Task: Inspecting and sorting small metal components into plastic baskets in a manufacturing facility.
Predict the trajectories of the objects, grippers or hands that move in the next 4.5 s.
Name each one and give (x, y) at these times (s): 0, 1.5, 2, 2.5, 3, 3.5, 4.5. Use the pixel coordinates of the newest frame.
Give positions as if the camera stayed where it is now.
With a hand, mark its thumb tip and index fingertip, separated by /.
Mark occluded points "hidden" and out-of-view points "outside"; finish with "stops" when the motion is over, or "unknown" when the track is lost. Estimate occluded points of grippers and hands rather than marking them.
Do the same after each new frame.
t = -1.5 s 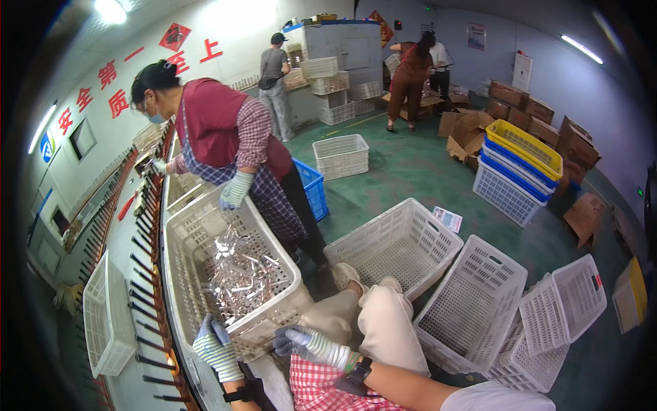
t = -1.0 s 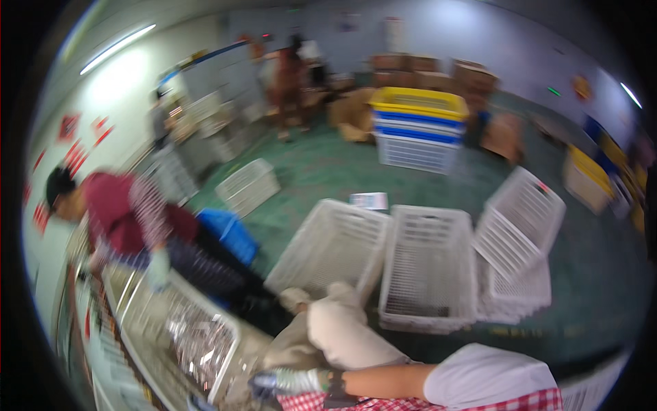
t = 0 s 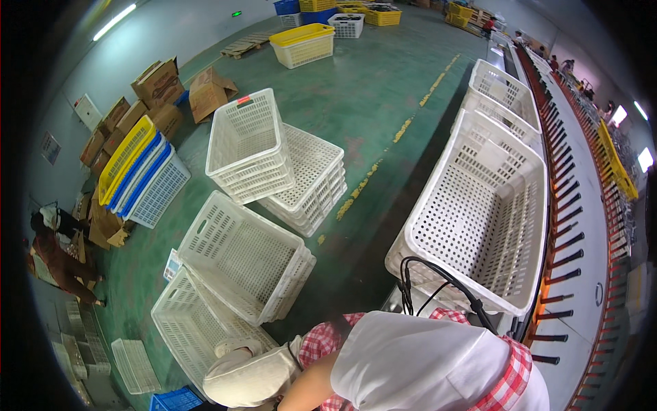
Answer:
left hand: outside outside outside outside outside outside (256, 368)/(246, 368)
right hand: outside (283, 304)/(281, 280) (298, 336)/(279, 307) (299, 326)/(286, 294) (295, 317)/(278, 295) (254, 319)/(231, 289) (280, 381)/(279, 373)

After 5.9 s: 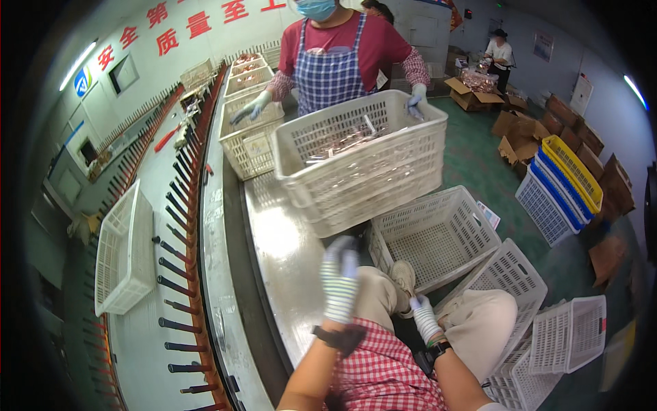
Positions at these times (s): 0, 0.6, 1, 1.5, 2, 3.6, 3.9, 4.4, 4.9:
white perforated plastic crate: (251, 140) (251, 140) (264, 160) (281, 167) (302, 192) (302, 164) stops
bunch of shiny metal parts: hidden hidden hidden hidden hidden hidden hidden (126, 252) (130, 222)
left hand: (354, 253)/(354, 242) (282, 229)/(265, 225) (280, 187)/(266, 171) (277, 194)/(269, 192) (298, 265)/(286, 257) (305, 249)/(297, 229) (201, 232)/(184, 222) (135, 256)/(129, 254) (142, 222)/(135, 214)
right hand: (414, 299)/(418, 296) (315, 188)/(322, 163) (315, 272)/(321, 258) (360, 267)/(353, 255) (385, 238)/(379, 227) (372, 224)/(374, 203) stops

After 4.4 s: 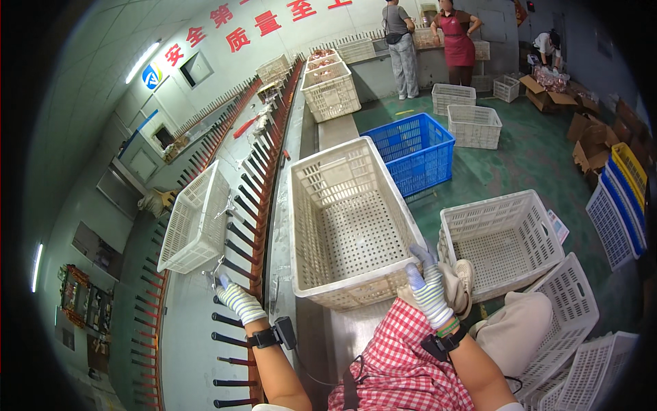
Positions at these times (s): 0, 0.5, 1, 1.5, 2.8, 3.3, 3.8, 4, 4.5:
bunch of shiny metal parts: (214, 274) (218, 260) (215, 277) (221, 254) (211, 279) (199, 295) (354, 252) stops
left hand: (220, 274)/(214, 270) (227, 254)/(220, 247) (220, 269)/(220, 273) (230, 249)/(222, 244) (217, 267)/(215, 264) (215, 286)/(203, 280) (339, 266)/(330, 247) (283, 265)/(254, 259) (206, 296)/(201, 292)

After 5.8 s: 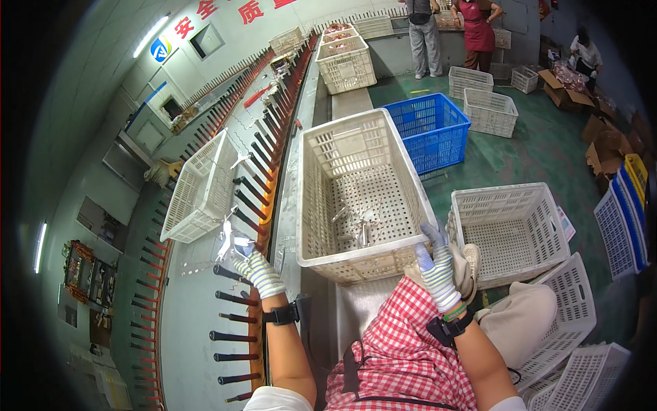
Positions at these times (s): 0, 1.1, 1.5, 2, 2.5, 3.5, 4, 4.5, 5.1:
bunch of shiny metal parts: (229, 242) (220, 242) (283, 207) (369, 214) stops
bunch of shiny metal parts: hidden hidden hidden hidden (209, 262) (199, 267) (224, 246) (212, 274) (225, 246)
left hand: (241, 237)/(232, 233) (226, 230)/(224, 232) (293, 212)/(291, 200) (306, 236)/(280, 220) (216, 257)/(214, 257) (212, 253)/(210, 252) (234, 235)/(230, 236) (217, 267)/(203, 258) (227, 240)/(220, 237)

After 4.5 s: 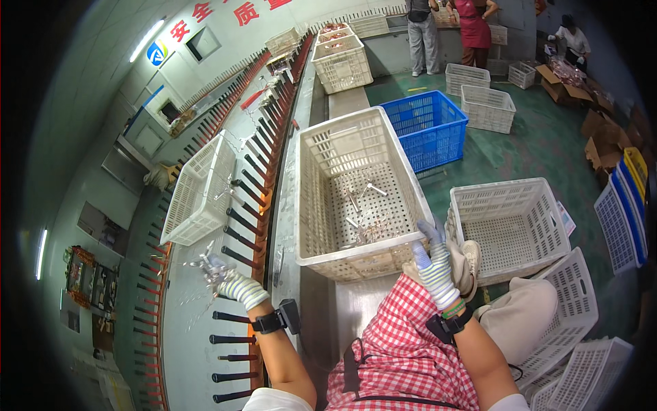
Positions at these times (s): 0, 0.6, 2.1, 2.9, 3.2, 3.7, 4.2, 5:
bunch of shiny metal parts: (212, 271) (225, 244) (372, 216) stops
bunch of shiny metal parts: hidden hidden (200, 266) (200, 258) (228, 233) (219, 247) (203, 257) (202, 253)
left hand: (217, 265)/(204, 257) (227, 238)/(220, 236) (207, 258)/(205, 260) (214, 247)/(213, 245) (238, 228)/(233, 224) (226, 238)/(221, 243) (213, 244)/(205, 236) (218, 255)/(209, 246)

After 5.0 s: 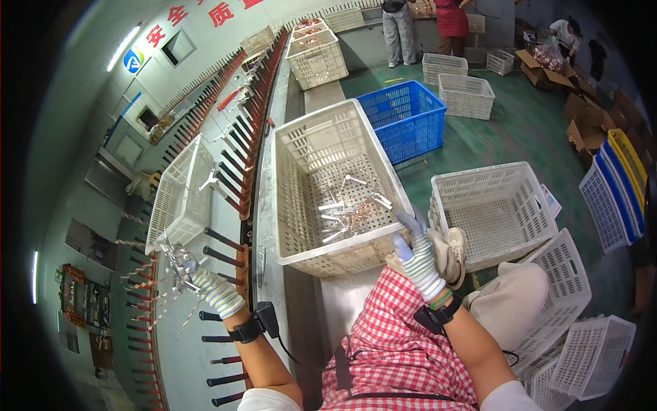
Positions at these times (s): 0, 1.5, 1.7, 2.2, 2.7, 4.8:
bunch of shiny metal parts: (179, 267) (350, 221) (350, 221) (350, 221) (350, 221) hidden
bunch of shiny metal parts: hidden (207, 256) (206, 255) (181, 288) (195, 256) (349, 215)
left hand: (196, 267)/(186, 258) (215, 250)/(209, 244) (214, 247)/(207, 250) (191, 280)/(195, 283) (205, 244)/(200, 248) (230, 240)/(206, 241)

